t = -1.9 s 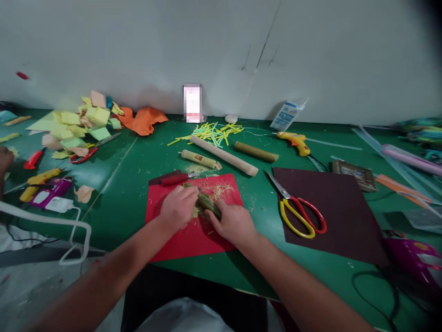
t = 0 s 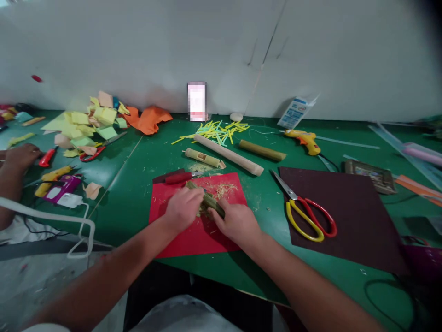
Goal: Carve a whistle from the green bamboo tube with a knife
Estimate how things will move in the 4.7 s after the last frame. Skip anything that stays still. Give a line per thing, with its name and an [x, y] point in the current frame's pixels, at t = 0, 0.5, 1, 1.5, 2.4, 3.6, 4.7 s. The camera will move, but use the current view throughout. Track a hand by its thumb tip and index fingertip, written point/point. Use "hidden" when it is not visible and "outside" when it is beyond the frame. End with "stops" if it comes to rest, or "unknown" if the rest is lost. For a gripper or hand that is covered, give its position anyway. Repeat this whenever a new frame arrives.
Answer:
dark blue-grey sandpaper scrap: hidden [195, 184] [192, 183] [214, 201] hidden [180, 200] [180, 200]
left hand: [196, 197]/[201, 192] [198, 198]/[202, 194] [192, 190]/[197, 187] [202, 199]/[207, 196] [199, 190]/[202, 193] [194, 169]/[197, 171] [186, 192]/[193, 193]

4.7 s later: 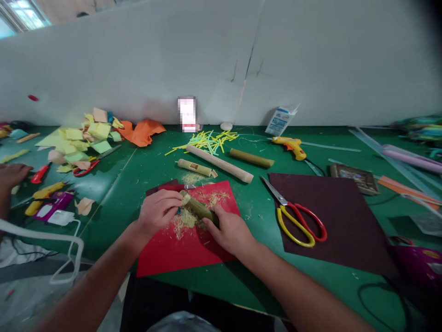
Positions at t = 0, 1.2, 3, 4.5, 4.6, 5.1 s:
red and yellow scissors: [293, 213] [293, 213] hidden [293, 203] [287, 209] [238, 231]
brown sandpaper strip: [158, 189] [169, 183] [168, 187] [166, 185] [166, 185] [157, 174]
red-handled carving knife: [175, 188] [177, 186] [191, 183] stops
left hand: [177, 203]/[184, 204] [174, 189]/[177, 182] [160, 192]/[161, 183] [160, 193]/[161, 182] [160, 192]/[160, 183] [158, 173]/[158, 173]

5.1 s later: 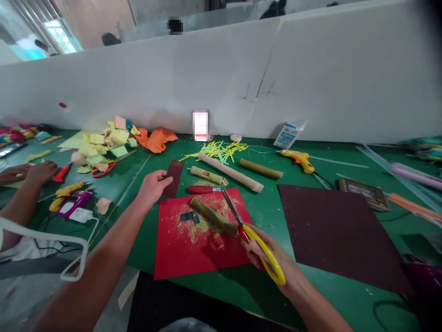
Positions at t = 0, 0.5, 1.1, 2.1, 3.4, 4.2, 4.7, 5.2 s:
red and yellow scissors: [251, 238] [239, 249] [240, 253] [240, 250] [244, 253] [289, 218] stops
brown sandpaper strip: [173, 179] [201, 199] [208, 212] [208, 214] [206, 224] [169, 193] stops
small brown sandpaper piece: hidden hidden hidden hidden [230, 204] [230, 204] [234, 203] [206, 198]
left hand: [175, 178]/[173, 178] [201, 199]/[205, 191] [207, 211]/[213, 210] [208, 212]/[214, 209] [215, 221]/[216, 220] [196, 186]/[198, 180] [232, 203]/[231, 201] [214, 201]/[212, 202]
right hand: [246, 239]/[236, 227] [231, 263]/[230, 224] [233, 270]/[232, 224] [234, 247]/[227, 223] [237, 248]/[229, 238] [284, 218]/[291, 218] [282, 217]/[293, 210] [253, 219]/[255, 210]

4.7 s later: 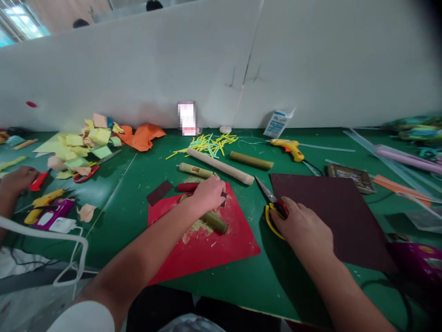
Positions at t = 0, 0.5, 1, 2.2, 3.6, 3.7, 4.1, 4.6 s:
green bamboo tube: [209, 218] [209, 218] [204, 211] [205, 208] [201, 219] [200, 220] [201, 224] [199, 225]
small brown sandpaper piece: [224, 198] [192, 198] [184, 203] [185, 199] [183, 205] [182, 205] [182, 207] [187, 209]
left hand: [223, 198]/[222, 196] [203, 198]/[201, 199] [183, 207]/[188, 203] [183, 205]/[188, 197] [183, 202]/[187, 197] [184, 202]/[188, 197] [184, 202]/[188, 197] [191, 205]/[195, 202]
right hand: [273, 207]/[283, 199] [244, 214]/[246, 203] [215, 223]/[217, 219] [210, 222]/[215, 217] stops

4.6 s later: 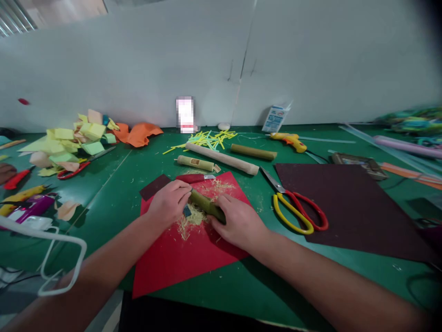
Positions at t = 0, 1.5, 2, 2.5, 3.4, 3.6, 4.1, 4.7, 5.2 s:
left hand: [193, 194]/[198, 192] [194, 199]/[199, 198] [193, 197]/[197, 196] [196, 199]/[201, 198] [195, 199]/[200, 198] [197, 203]/[203, 201] [198, 201]/[203, 199] [199, 206]/[205, 203] [195, 196]/[197, 198]

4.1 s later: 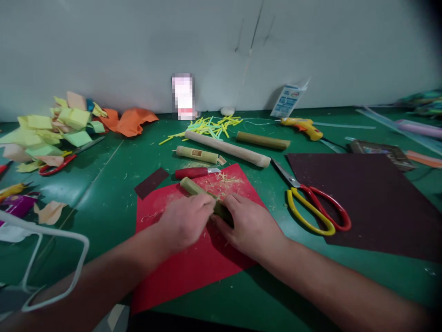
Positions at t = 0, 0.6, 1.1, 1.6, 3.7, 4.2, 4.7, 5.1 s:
left hand: [199, 200]/[205, 197] [201, 206]/[207, 202] [196, 195]/[198, 196] [192, 192]/[196, 191] [200, 205]/[206, 203] [199, 197]/[203, 196] [178, 166]/[179, 168] [178, 167]/[181, 171]

